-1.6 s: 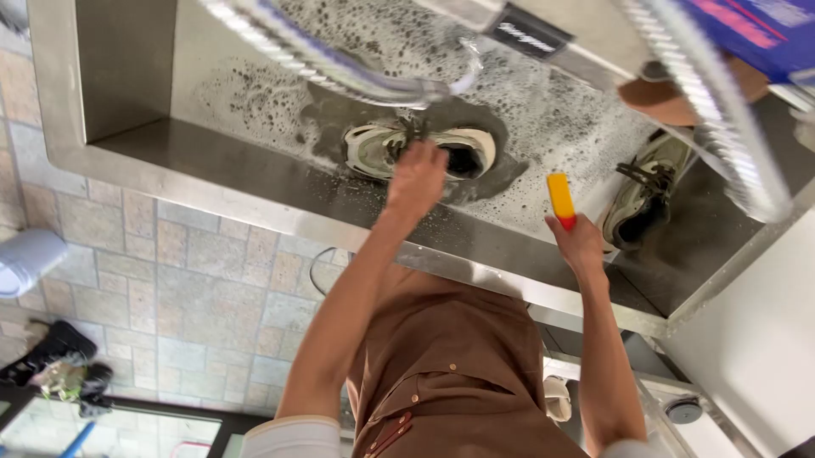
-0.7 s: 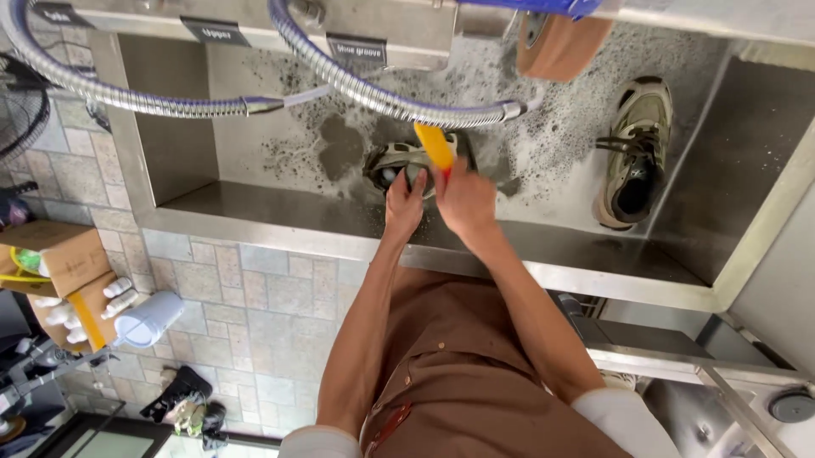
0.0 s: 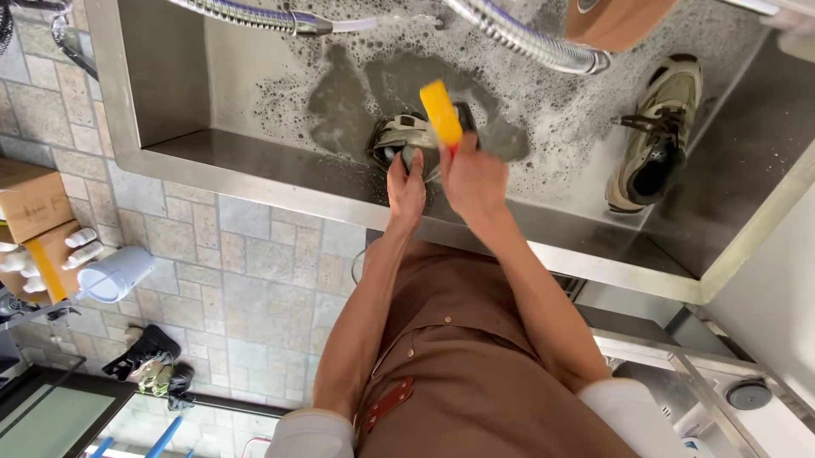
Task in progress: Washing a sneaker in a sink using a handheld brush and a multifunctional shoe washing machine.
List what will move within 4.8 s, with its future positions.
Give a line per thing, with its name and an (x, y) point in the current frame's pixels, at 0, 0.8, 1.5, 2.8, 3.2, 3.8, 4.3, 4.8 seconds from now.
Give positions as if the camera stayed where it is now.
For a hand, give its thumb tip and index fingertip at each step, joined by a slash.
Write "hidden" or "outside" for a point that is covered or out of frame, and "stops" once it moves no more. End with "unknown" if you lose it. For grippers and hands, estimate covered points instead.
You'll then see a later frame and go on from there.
cream and olive sneaker: (420, 140) (420, 154) (434, 155) (435, 150) (447, 147) (436, 157) (430, 145) (433, 137)
yellow and red scrub brush: (444, 123) (469, 102) (506, 169) (456, 137) (484, 172) (454, 145) (455, 139) (466, 141)
left hand: (417, 152)/(421, 157) (425, 166)/(426, 175) (465, 178)/(421, 168) (470, 183)/(449, 186) (478, 186)/(456, 188) (478, 191)/(447, 195) (480, 185)/(458, 176) (472, 178)/(463, 180)
right hand: (447, 155)/(469, 158) (467, 117)/(487, 128) (506, 188)/(512, 159) (469, 168)/(460, 134) (494, 198)/(486, 168) (462, 168)/(463, 148) (471, 161)/(466, 152) (448, 141)/(457, 134)

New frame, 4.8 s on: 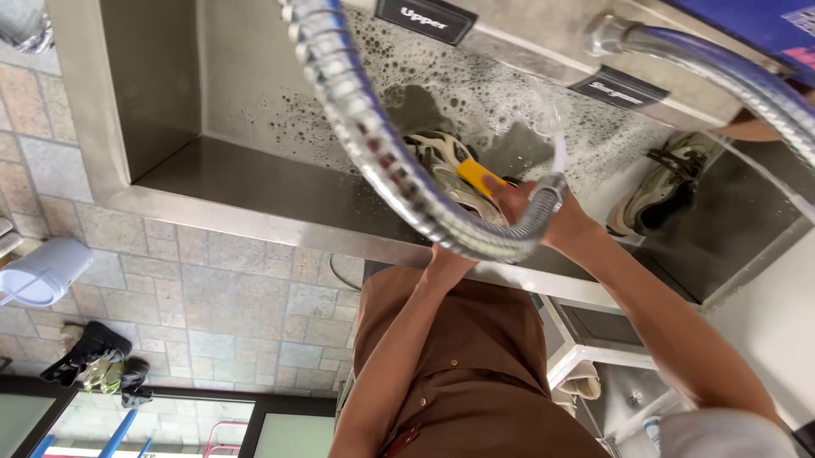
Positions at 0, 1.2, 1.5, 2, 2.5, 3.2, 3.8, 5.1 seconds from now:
cream and olive sneaker: (456, 181) (456, 189) (449, 186) (454, 193) (450, 198) (454, 190) (448, 152) (413, 117)
yellow and red scrub brush: (488, 183) (437, 129) (467, 178) (458, 166) (469, 170) (486, 176) (482, 162) (436, 124)
left hand: (500, 234)/(484, 227) (510, 232)/(472, 239) (498, 232)/(477, 224) (506, 235)/(479, 231) (496, 240)/(476, 231) (454, 185)/(466, 186) (461, 184)/(453, 179) (457, 137)/(384, 96)
right hand: (470, 184)/(477, 172) (442, 142)/(435, 125) (483, 200)/(468, 174) (488, 189)/(480, 170) (471, 199)/(465, 184) (503, 209)/(494, 179) (484, 197)/(489, 159) (444, 154)/(440, 118)

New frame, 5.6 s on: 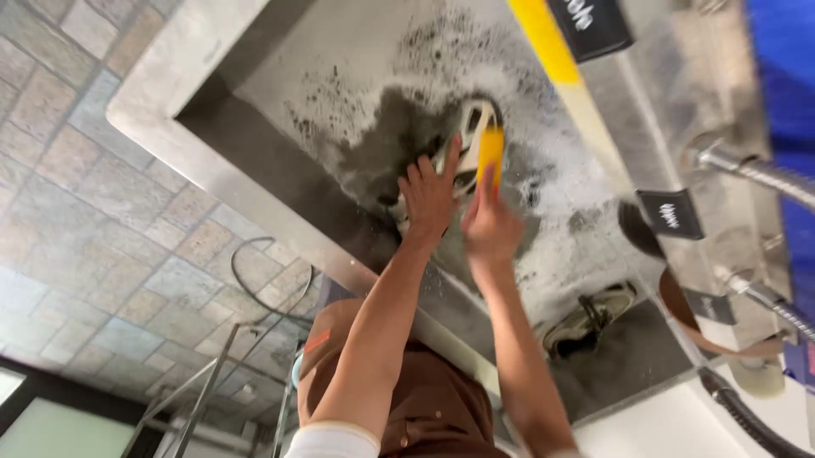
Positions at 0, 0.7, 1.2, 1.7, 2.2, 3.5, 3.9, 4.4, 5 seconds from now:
yellow and red scrub brush: (490, 165) (487, 153) (485, 185) (521, 187) (502, 126) (493, 92) (490, 217) (506, 92) (501, 159)
left hand: (453, 191)/(452, 139) (447, 189)/(454, 138) (461, 196)/(467, 141) (462, 198)/(468, 142) (460, 196)/(466, 142) (455, 204)/(470, 156) (459, 200)/(474, 146) (455, 198)/(470, 150) (449, 197)/(479, 154)
right hand: (476, 189)/(494, 157) (473, 186)/(489, 160) (471, 219)/(489, 187) (505, 208)/(523, 193) (491, 158)/(507, 134) (488, 125)/(498, 94) (481, 236)/(493, 218) (498, 129)/(515, 102) (485, 176)/(505, 145)

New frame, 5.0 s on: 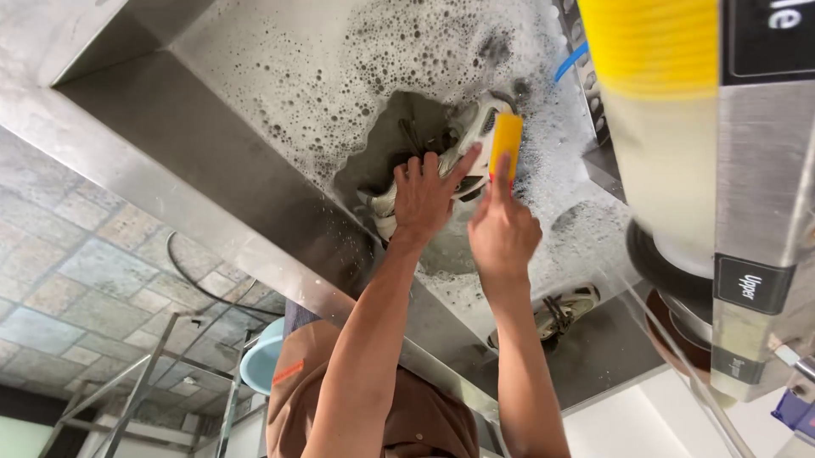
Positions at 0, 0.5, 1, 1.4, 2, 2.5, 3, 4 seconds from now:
cream and olive sneaker: (448, 165) (455, 164) (460, 159) (457, 165) (452, 151) (446, 146) (433, 142) (414, 135)
yellow and red scrub brush: (504, 155) (476, 184) (501, 169) (496, 199) (520, 125) (477, 203) (474, 149) (459, 179)
left hand: (441, 192)/(475, 146) (452, 193)/(465, 154) (454, 193)/(474, 133) (453, 203)/(470, 140) (451, 190)/(464, 131) (448, 180)/(435, 90) (443, 181)/(422, 97) (461, 92)/(386, 53)
right hand: (486, 175)/(509, 139) (466, 207)/(483, 175) (484, 203)/(505, 175) (479, 231)/(507, 201) (502, 163)/(530, 129) (473, 224)/(487, 199) (456, 187)/(481, 156) (449, 198)/(463, 179)

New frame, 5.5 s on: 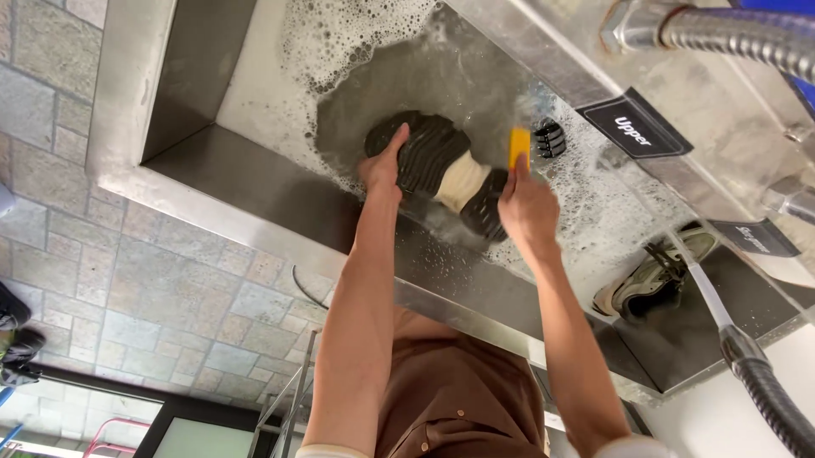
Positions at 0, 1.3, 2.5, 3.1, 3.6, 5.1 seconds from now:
cream and olive sneaker: (443, 172) (460, 185) (464, 178) stops
yellow and red scrub brush: (520, 155) (443, 200) (459, 128) (473, 152) (476, 171) (537, 209)
left hand: (407, 128)/(389, 154) (426, 130)/(378, 162) (411, 139)/(398, 173) (411, 134)/(402, 154) (404, 126)/(388, 156) (395, 130)/(377, 153)
right hand: (513, 171)/(523, 156) (442, 212)/(456, 182) (461, 161)/(463, 132) (472, 183)/(484, 151) (470, 211)/(486, 178) (525, 236)/(543, 212)

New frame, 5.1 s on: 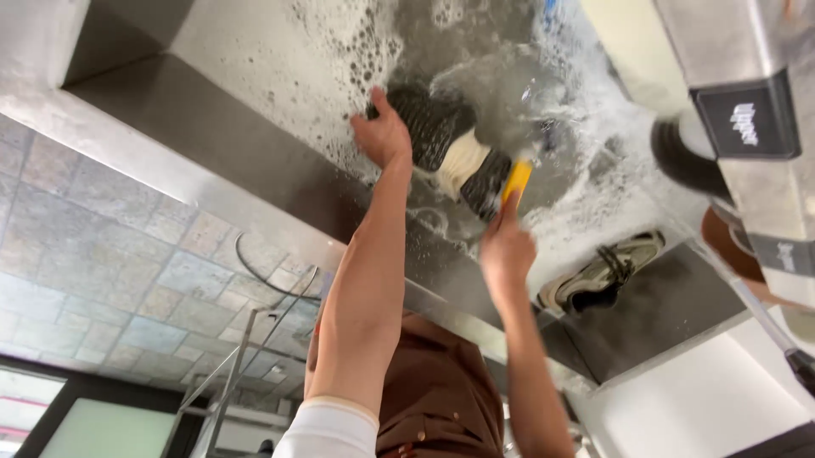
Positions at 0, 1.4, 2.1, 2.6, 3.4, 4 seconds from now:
cream and olive sneaker: (448, 150) (373, 105) (366, 156) (392, 184) (419, 203) (444, 226)
yellow and red scrub brush: (514, 188) (404, 63) (458, 180) (456, 150) (472, 165) (498, 244)
left hand: (375, 89)/(352, 114) (323, 81)/(274, 103) (358, 172)/(320, 71) (397, 207)/(372, 131) (434, 222)/(421, 170) (444, 256)/(456, 202)
right hand: (501, 214)/(520, 192) (401, 92)/(416, 61) (458, 202)/(463, 183) (439, 196)/(465, 159) (463, 195)/(478, 162) (475, 275)/(483, 249)

